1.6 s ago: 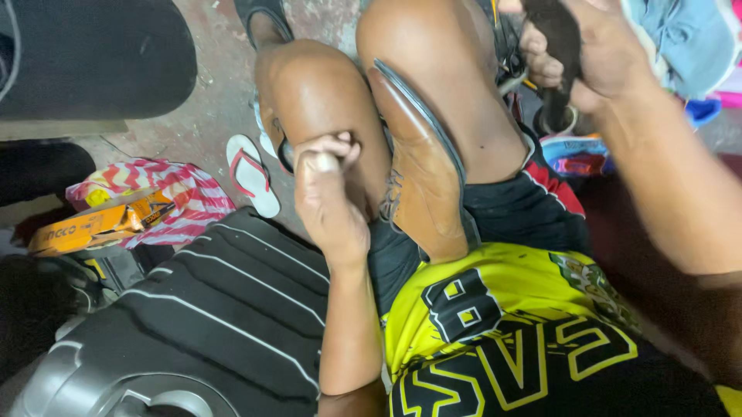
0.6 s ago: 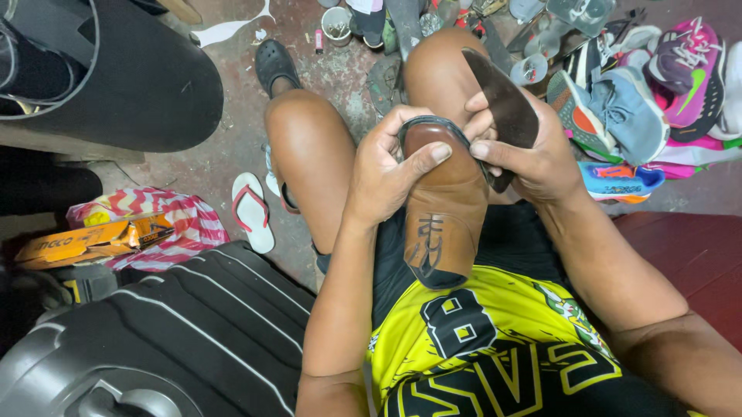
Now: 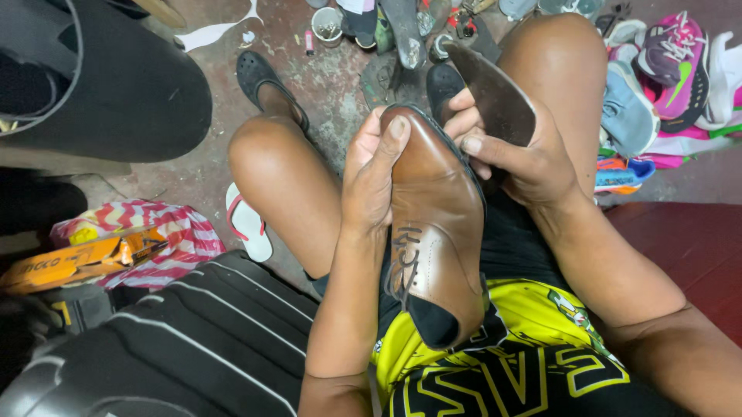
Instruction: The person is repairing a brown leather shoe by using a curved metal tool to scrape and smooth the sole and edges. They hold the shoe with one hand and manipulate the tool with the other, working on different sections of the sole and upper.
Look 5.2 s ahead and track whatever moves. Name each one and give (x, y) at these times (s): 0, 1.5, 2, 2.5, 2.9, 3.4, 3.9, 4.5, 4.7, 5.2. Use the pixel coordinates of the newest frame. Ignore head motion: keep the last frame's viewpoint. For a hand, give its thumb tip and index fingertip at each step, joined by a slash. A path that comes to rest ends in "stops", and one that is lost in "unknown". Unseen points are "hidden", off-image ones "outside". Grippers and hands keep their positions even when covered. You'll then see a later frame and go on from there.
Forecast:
brown leather lace-up shoe: (436, 222) (492, 225) (454, 210) (454, 191) (439, 193) (433, 211) (441, 227) (446, 230) stops
curved metal knife: (496, 104) (546, 102) (533, 77) (505, 78) (486, 86) (474, 128) (523, 144) (489, 194) stops
left hand: (401, 122)/(412, 118) (460, 142)/(454, 126) (416, 129)/(402, 109) (427, 111)/(416, 94) (406, 115)/(400, 99) (390, 125)/(390, 114) (405, 149)/(405, 136) (441, 160)/(420, 137) (442, 158)/(424, 140) (421, 144)/(424, 132)
right hand: (472, 144)/(460, 103) (532, 134)/(508, 102) (507, 110)/(500, 77) (485, 113)/(472, 82) (471, 113)/(455, 91) (482, 106)/(449, 105) (480, 139)/(480, 124) (456, 177)/(454, 151) (461, 177)/(454, 151) (462, 174)/(457, 143)

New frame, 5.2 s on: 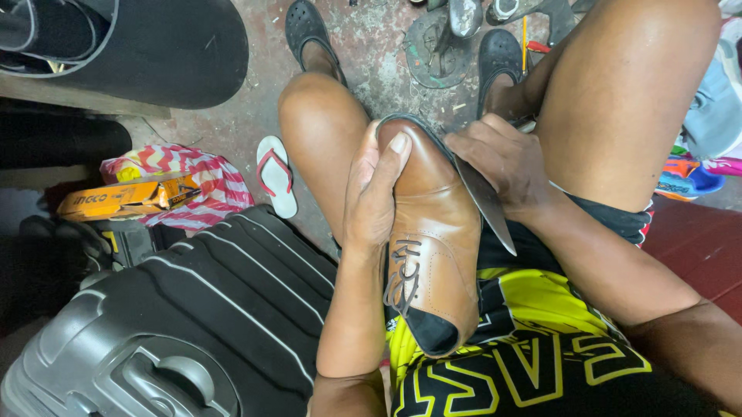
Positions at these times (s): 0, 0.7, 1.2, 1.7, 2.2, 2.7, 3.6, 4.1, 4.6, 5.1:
brown leather lace-up shoe: (431, 234) (455, 236) (467, 239) (457, 239) (428, 244) (432, 251) (454, 259) (445, 253) (445, 265) (445, 264)
curved metal knife: (483, 199) (506, 172) (587, 64) (568, 115) (517, 157) (494, 169) (507, 172) (504, 185) (507, 182) (494, 168)
left hand: (400, 140)/(410, 124) (434, 140)/(442, 125) (448, 139)/(451, 128) (441, 142)/(436, 109) (405, 126)/(410, 104) (429, 152)/(427, 122) (452, 168)/(448, 139) (432, 150)/(440, 127) (438, 160)/(450, 139) (443, 162)/(447, 140)
right hand: (455, 172)/(448, 139) (468, 134)/(462, 116) (495, 111)/(481, 104) (493, 102)/(472, 96) (461, 114)/(450, 100) (453, 143)/(441, 110) (480, 145)/(458, 107) (474, 155)/(459, 117) (475, 153)/(457, 114) (481, 140)/(460, 102)

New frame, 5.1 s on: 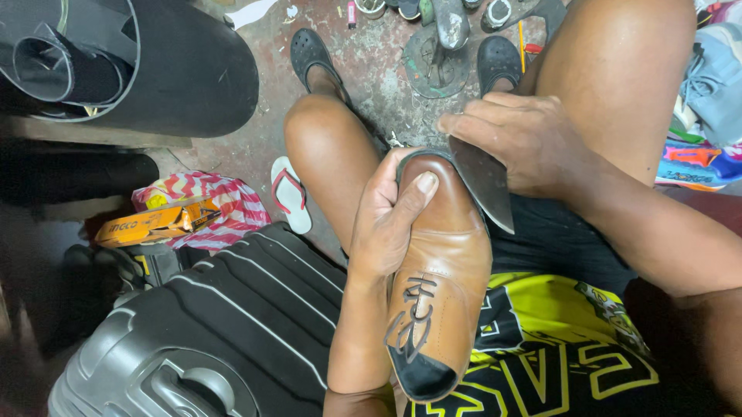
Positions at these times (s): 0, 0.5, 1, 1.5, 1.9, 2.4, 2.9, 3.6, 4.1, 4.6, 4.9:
brown leather lace-up shoe: (441, 273) (452, 276) (458, 277) (458, 278) (462, 282) (465, 282) (467, 283) (474, 285) (489, 211) (538, 138) (511, 157)
curved metal knife: (483, 180) (499, 190) (502, 180) (508, 182) (505, 175) (511, 181) (510, 173) (515, 173) (591, 128) (598, 101) (590, 92)
left hand: (432, 179)/(436, 157) (447, 186)/(451, 161) (454, 189)/(458, 164) (466, 196)/(466, 174) (475, 203)/(473, 182) (482, 206)/(479, 186) (484, 205)/(480, 184) (499, 213)/(493, 193) (549, 157)/(549, 124) (596, 146)/(519, 72) (587, 135)/(509, 63)
right hand: (470, 154)/(446, 122) (472, 163)/(453, 125) (476, 155)/(459, 123) (492, 158)/(468, 125) (493, 162)/(472, 127) (512, 160)/(477, 128) (501, 169)/(493, 136) (504, 176)/(496, 145) (585, 118)/(578, 82) (588, 113)/(578, 56) (593, 91)/(579, 51)

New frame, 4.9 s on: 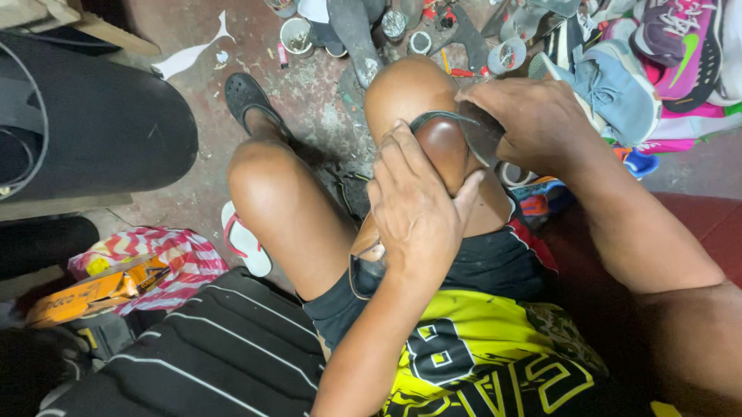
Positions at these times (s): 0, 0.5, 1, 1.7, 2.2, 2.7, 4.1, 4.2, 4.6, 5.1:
brown leather lace-up shoe: (415, 204) (389, 165) (388, 160) (387, 160) (387, 163) (385, 165) (393, 169) (399, 163) (391, 184) (385, 201)
curved metal knife: (480, 132) (493, 131) (496, 136) (502, 138) (496, 127) (502, 144) (499, 129) (502, 130) (504, 152) (508, 176)
left hand: (479, 175)/(395, 120) (464, 151)/(431, 73) (472, 144)/(435, 67) (472, 148)/(441, 70) (472, 152)/(442, 76) (470, 156)/(441, 76) (488, 185)/(447, 129) (493, 225)/(460, 193) (422, 209)/(466, 175) (421, 205)/(456, 191)
right hand: (482, 131)/(463, 98) (478, 119)/(476, 90) (483, 117)/(475, 80) (475, 123)/(476, 92) (474, 111)/(468, 80) (472, 124)/(472, 94) (485, 119)/(468, 91) (492, 120)/(475, 92) (496, 149)/(462, 111) (474, 177)/(451, 148)

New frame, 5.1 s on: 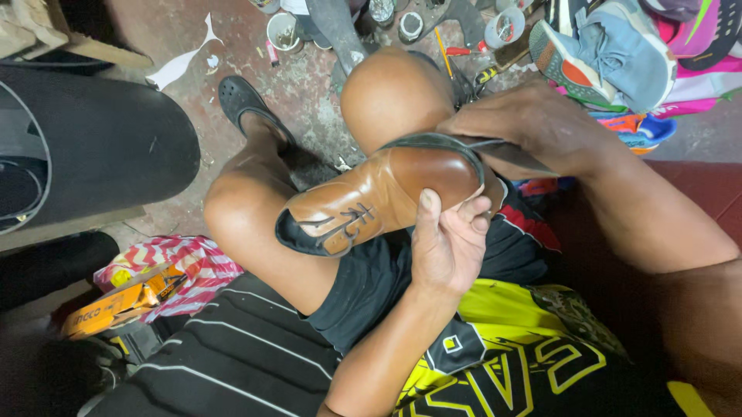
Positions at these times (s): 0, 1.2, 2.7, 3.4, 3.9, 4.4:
brown leather lace-up shoe: (383, 193) (336, 169) (317, 171) stops
curved metal knife: (508, 155) (492, 190) (462, 169) (466, 190) (454, 179) (465, 202)
left hand: (421, 194)/(457, 175) (431, 191)/(416, 157) (415, 186)/(400, 159) (413, 203)/(401, 173) (405, 197)/(395, 171) (404, 198)/(394, 171)
right hand: (472, 160)/(445, 132) (458, 165)/(443, 121) (463, 170)/(429, 124) (436, 183)/(422, 141) (438, 175)/(423, 135) (441, 181)/(423, 145)

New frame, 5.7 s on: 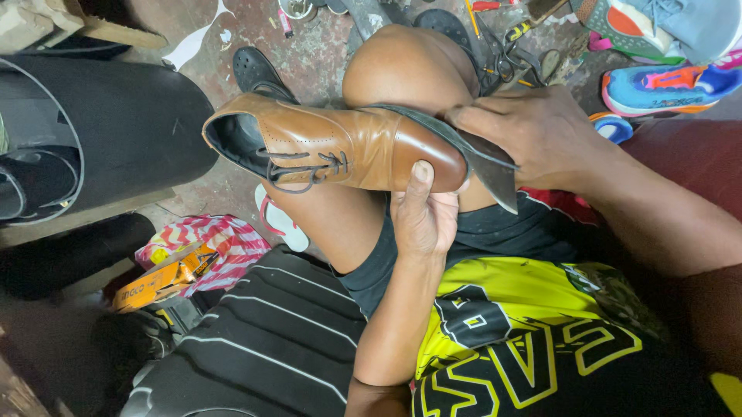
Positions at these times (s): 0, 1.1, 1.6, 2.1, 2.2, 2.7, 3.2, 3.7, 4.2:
brown leather lace-up shoe: (339, 146) (334, 163) (341, 159) (305, 167) (293, 176) (244, 231) (225, 240) (243, 210) (260, 189)
curved metal knife: (490, 167) (511, 145) (532, 123) (501, 175) (484, 182) (471, 178) (447, 202) (448, 208) (481, 198)
left hand: (424, 168)/(417, 140) (429, 184)/(423, 152) (429, 179)/(418, 147) (399, 172)/(386, 144) (396, 178)/(379, 149) (369, 209)/(345, 174) (355, 210)/(331, 177) (373, 210)/(352, 167) (399, 203)/(376, 154)
right hand: (473, 161)/(456, 121) (482, 161)/(465, 138) (473, 135)/(457, 139) (464, 156)/(447, 135) (459, 165)/(427, 132) (440, 193)/(423, 187) (419, 198)/(375, 151) (450, 175)/(401, 144) (466, 185)/(435, 138)

